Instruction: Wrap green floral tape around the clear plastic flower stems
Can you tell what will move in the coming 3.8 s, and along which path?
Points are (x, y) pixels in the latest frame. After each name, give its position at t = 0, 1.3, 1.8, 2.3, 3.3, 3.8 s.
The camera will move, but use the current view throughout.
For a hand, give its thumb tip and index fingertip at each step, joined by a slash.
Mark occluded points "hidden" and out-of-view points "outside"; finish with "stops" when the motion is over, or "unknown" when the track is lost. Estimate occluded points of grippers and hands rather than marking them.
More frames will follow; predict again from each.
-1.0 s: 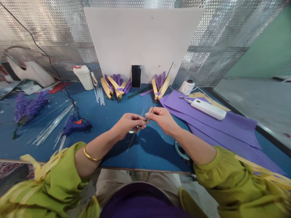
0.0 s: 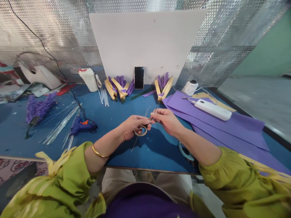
green floral tape roll: (140, 130) (111, 146) (101, 165) (102, 169) (101, 172) (102, 171)
light blue scissors: (186, 151) (186, 151) (182, 149) (168, 160) (116, 199) (122, 194)
green tape-wrapped stem: (160, 102) hidden (114, 130) (114, 130) (115, 130) (118, 130)
left hand: (152, 121)/(153, 124) (124, 132)/(124, 133) (111, 150)/(115, 148) (113, 153)/(117, 146) (113, 157)/(118, 147) (113, 157)/(119, 147)
right hand: (150, 114)/(155, 119) (185, 143)/(191, 142) (197, 148)/(196, 147) unknown

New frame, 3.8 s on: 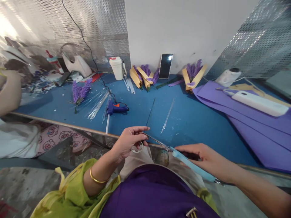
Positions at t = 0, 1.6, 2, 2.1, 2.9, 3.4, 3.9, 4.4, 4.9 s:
green floral tape roll: (137, 145) (150, 129) (170, 109) (169, 111) (165, 113) (165, 112) (165, 112) (165, 113) (163, 114)
light blue scissors: (179, 155) (201, 121) (206, 125) stops
green tape-wrapped stem: (151, 113) hidden (187, 75) (186, 77) (176, 81) (178, 82) (185, 76) (185, 83) (174, 95)
left hand: (148, 136)/(150, 129) (165, 115)/(161, 118) (180, 97)/(178, 100) (179, 99)/(177, 101) (174, 101)/(172, 106) (175, 100)/(172, 106) (176, 100)/(173, 106) (176, 101)/(174, 106) (174, 101)/(172, 106)
right hand: (180, 161)/(168, 154) (204, 126)/(206, 124) (192, 98)/(191, 102) (180, 90)/(178, 94) (172, 93)/(170, 95) (173, 92)/(172, 95) (176, 90)/(173, 92) (178, 87)/(178, 90) (170, 97)/(173, 102)

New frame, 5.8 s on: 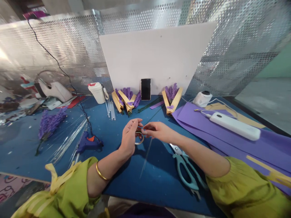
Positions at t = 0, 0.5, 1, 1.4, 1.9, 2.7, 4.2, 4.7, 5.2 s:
green floral tape roll: (139, 137) (162, 113) (165, 114) (164, 115) (164, 115) (158, 120) (149, 140) (143, 154) (137, 149)
left hand: (138, 120)/(141, 122) (144, 119)/(145, 118) (147, 118)/(145, 119) (138, 110)/(136, 111) (146, 106)/(143, 107) (158, 115)/(157, 119) (151, 143)/(153, 143) (149, 140)/(149, 146) (147, 134)/(146, 140)
right hand: (144, 130)/(143, 132) (160, 114)/(159, 112) (162, 115)/(162, 115) (161, 114)/(162, 116) (160, 114)/(163, 117) (155, 117)/(158, 123) (152, 135)/(152, 138) (152, 136)/(152, 139) (158, 128)/(159, 132)

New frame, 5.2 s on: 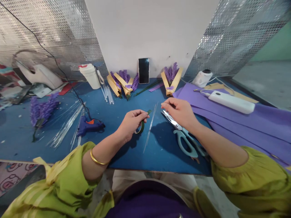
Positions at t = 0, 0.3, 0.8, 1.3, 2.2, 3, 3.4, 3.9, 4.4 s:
green floral tape roll: (140, 127) (138, 125) (138, 125) (138, 124) (139, 121) (138, 120) (126, 112) (138, 124) (140, 125)
small bunch of clear plastic stems: (151, 127) (151, 127) (154, 130) (157, 126) (156, 127) (155, 128) (157, 122) (182, 98) (167, 84)
left hand: (149, 113)/(149, 118) (145, 110)/(146, 115) (144, 108)/(145, 115) (137, 104)/(145, 113) (138, 105)/(142, 110) (136, 105)/(140, 109) (126, 99)/(125, 100) (147, 110)/(147, 112) (153, 113)/(152, 114)
right hand: (160, 106)/(161, 111) (163, 120)/(163, 122) (157, 123)/(159, 125) (161, 123)/(162, 126) (161, 126)/(164, 130) (161, 125)/(162, 127) (162, 121)/(161, 123) (181, 95)/(184, 94) (164, 103)/(167, 100)

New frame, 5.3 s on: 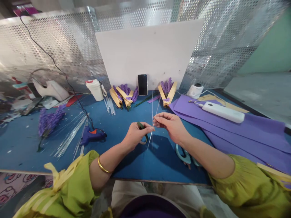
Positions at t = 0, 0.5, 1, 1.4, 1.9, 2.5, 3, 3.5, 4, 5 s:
green floral tape roll: (143, 139) (143, 138) (136, 133) (136, 133) (125, 128) (119, 132) (111, 137) (140, 124) (143, 128) (155, 138)
small bunch of clear plastic stems: (155, 121) (162, 107) (175, 100) (159, 109) (171, 98) (152, 105) (154, 112) (151, 127) (152, 134) (213, 86)
single clear plastic stem: (152, 120) (150, 120) (140, 115) (141, 114) (131, 111) hidden hidden hidden hidden hidden
left hand: (155, 127)/(154, 132) (152, 126)/(153, 129) (144, 120)/(144, 124) (144, 121)/(145, 124) (133, 115)/(133, 119) (63, 138)/(58, 141) (120, 115)/(121, 116) (147, 109)/(145, 109) (150, 113)/(148, 112) (161, 125)/(169, 123)
right hand: (156, 117)/(155, 119) (156, 116)/(156, 121) (169, 105)/(169, 108) (157, 117)/(158, 119) (161, 112)/(159, 116) (154, 119)/(155, 122) (154, 119)/(155, 122) (150, 129)/(152, 133) (153, 126)/(151, 132) (207, 90)/(214, 88)

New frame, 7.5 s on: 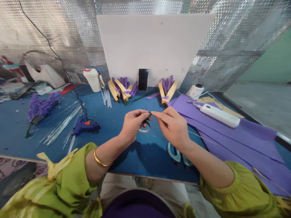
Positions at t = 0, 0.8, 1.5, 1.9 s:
small bunch of clear plastic stems: (177, 125) (168, 130) (149, 145) (149, 145)
right hand: (160, 117)/(151, 113) (155, 117)/(153, 115) (149, 121)/(151, 119) (151, 118)/(152, 117)

